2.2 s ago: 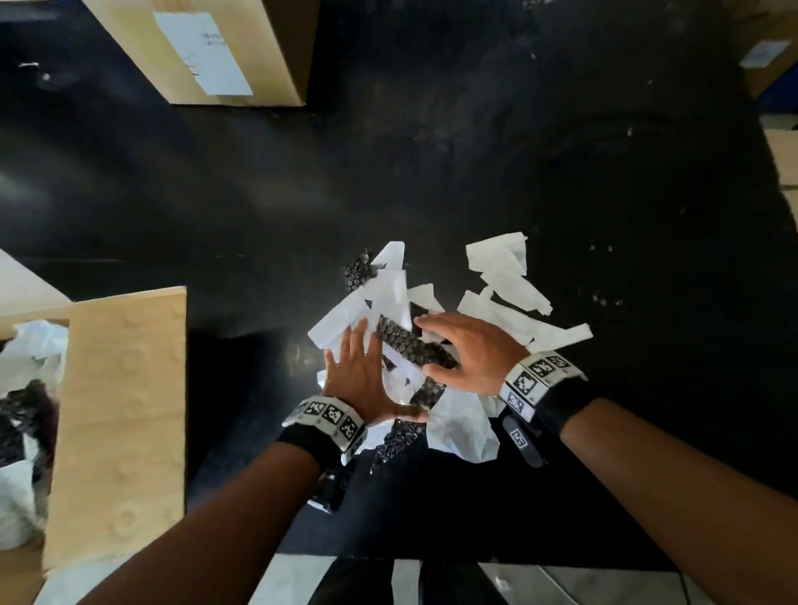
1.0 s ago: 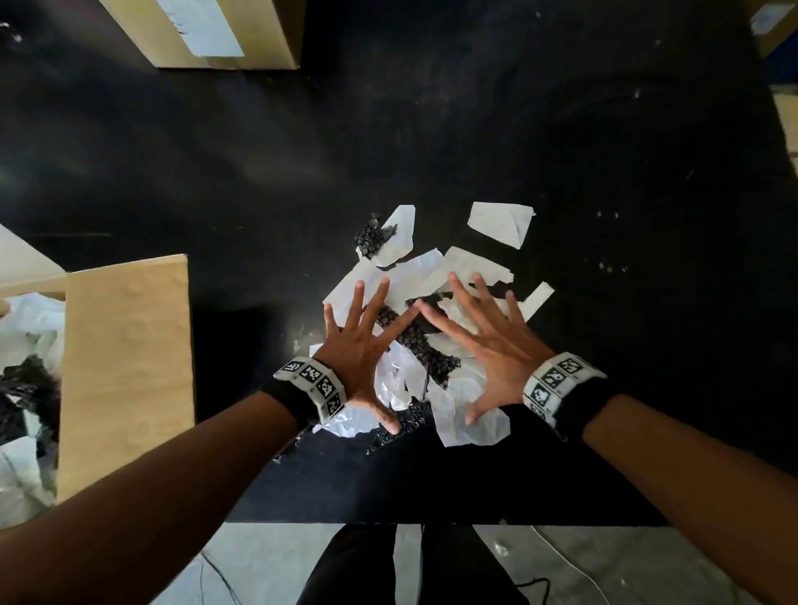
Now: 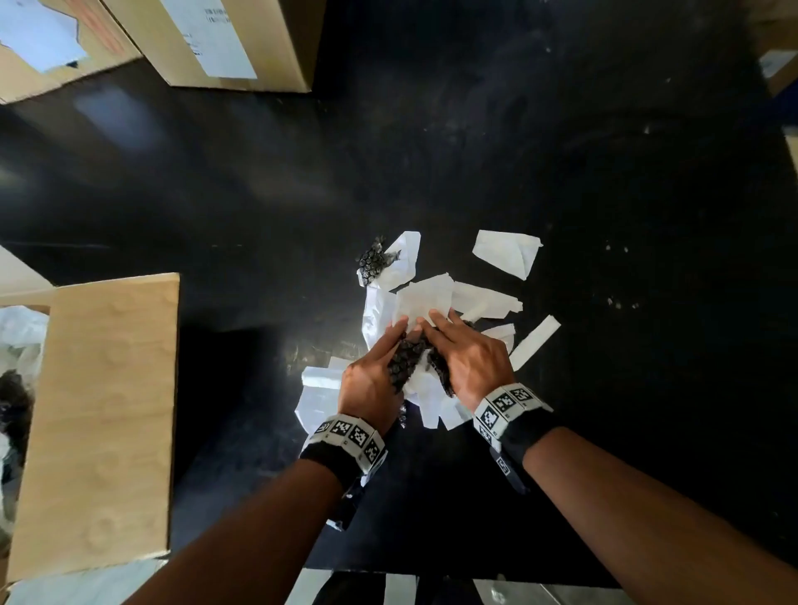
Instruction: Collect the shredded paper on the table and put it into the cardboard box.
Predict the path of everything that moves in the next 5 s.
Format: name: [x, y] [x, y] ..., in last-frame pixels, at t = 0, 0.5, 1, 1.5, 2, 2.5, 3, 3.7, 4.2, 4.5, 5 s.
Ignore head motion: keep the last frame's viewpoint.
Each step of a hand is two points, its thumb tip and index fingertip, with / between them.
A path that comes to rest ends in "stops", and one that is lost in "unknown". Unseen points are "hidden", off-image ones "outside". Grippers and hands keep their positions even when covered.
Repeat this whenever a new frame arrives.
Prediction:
bunch of white and black shredded paper: [416, 352] [383, 295] outside outside outside outside outside outside hidden hidden hidden
bunch of white paper scraps: [486, 284] [486, 284] [486, 284] [486, 284] [486, 284] [486, 284] [486, 284] [486, 284] [430, 305] [424, 311] [413, 323]
left hand: [386, 379]/[420, 323] [353, 343]/[380, 260] outside outside outside outside outside [348, 513]/[358, 385] [402, 419]/[383, 363] [419, 355]/[402, 303] [410, 367]/[416, 271]
right hand: [458, 356]/[426, 321] [429, 295]/[400, 254] outside outside outside outside outside [383, 486]/[432, 405] [442, 382]/[477, 328] [462, 370]/[469, 331] [452, 309]/[476, 234]

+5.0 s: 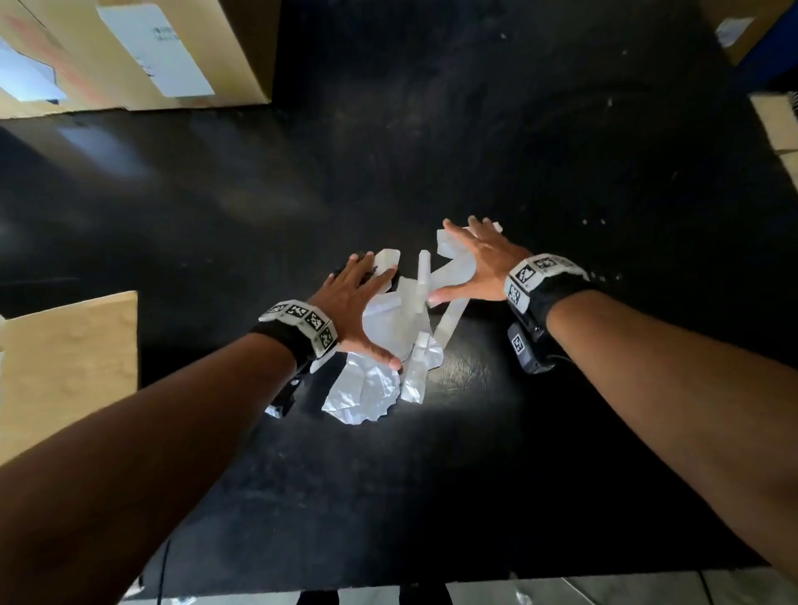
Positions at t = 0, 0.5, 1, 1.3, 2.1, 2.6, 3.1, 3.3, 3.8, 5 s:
bunch of white paper scraps: [401, 324] [394, 357] [394, 356] [396, 356] [437, 369] [443, 375] [449, 339] [467, 334] [498, 352] outside
left hand: [394, 366]/[391, 267] [376, 402]/[382, 302] [377, 428]/[373, 315] [380, 385]/[382, 342] [412, 392]/[437, 355] [409, 386]/[441, 357] [421, 367]/[441, 325] [429, 361]/[446, 318] [442, 357]/[444, 355] outside
right hand: [430, 300]/[448, 223] [424, 418]/[393, 306] [412, 398]/[373, 304] [424, 342]/[375, 324] [450, 392]/[440, 355] [457, 376]/[447, 367] [480, 347]/[458, 324] [514, 347]/[489, 313] [547, 374]/[526, 335] outside

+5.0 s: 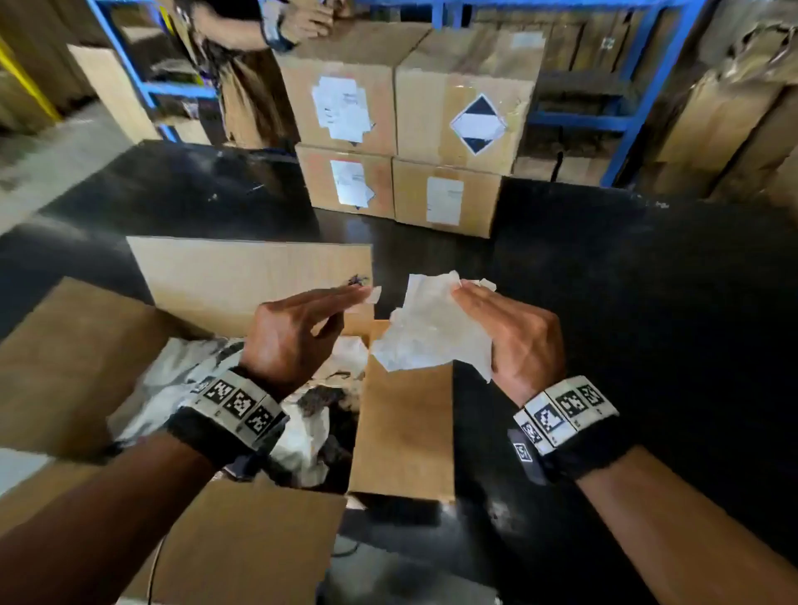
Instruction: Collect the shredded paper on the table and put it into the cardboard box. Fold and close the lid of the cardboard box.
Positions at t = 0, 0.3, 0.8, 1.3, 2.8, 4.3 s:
bunch of white paper scraps: [434, 327] [241, 353] [215, 396] [260, 407] [260, 413] hidden
Glodway cardboard box: [243, 412] [243, 412] [243, 412] [243, 412] [247, 408] [246, 393]
left hand: [339, 310]/[366, 292] [168, 346]/[185, 328] [195, 404]/[213, 349] [213, 445]/[259, 354] [44, 425]/[25, 361] [106, 429]/[85, 365]
right hand: [483, 319]/[464, 288] [294, 346]/[263, 323] [213, 433]/[245, 347] [290, 422]/[295, 362] [378, 444]/[430, 419] [298, 463]/[361, 399]

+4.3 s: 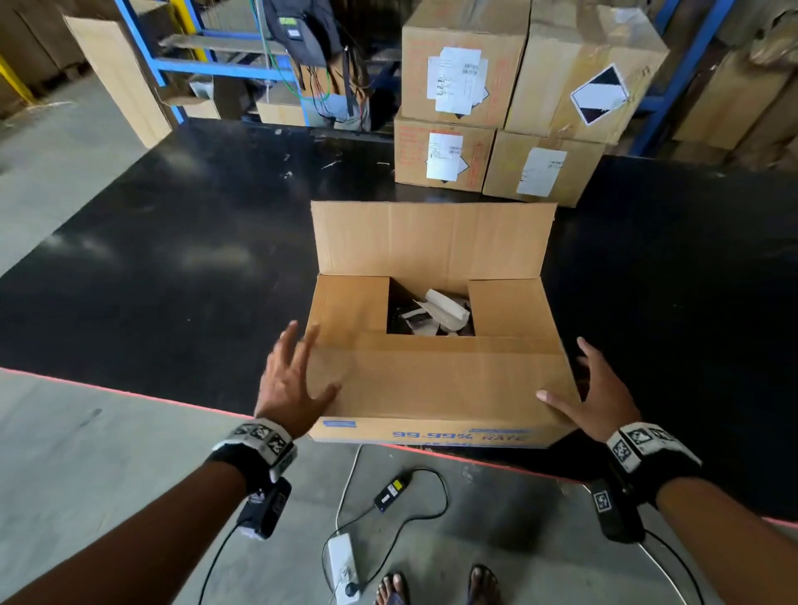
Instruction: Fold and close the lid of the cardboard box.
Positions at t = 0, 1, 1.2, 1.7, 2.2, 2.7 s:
Glodway cardboard box: [430, 349] [440, 341] [442, 340] [440, 353] [487, 372] [500, 367]
left hand: [342, 382]/[312, 323] [362, 387]/[354, 345] [360, 387]/[352, 345] [365, 373]/[320, 311] [415, 378]/[385, 316] [436, 372]/[403, 312]
right hand: [537, 397]/[579, 340] [509, 249]/[528, 199] [506, 258]/[529, 218] [526, 372]/[552, 329] [579, 404]/[625, 367] [595, 391]/[637, 354]

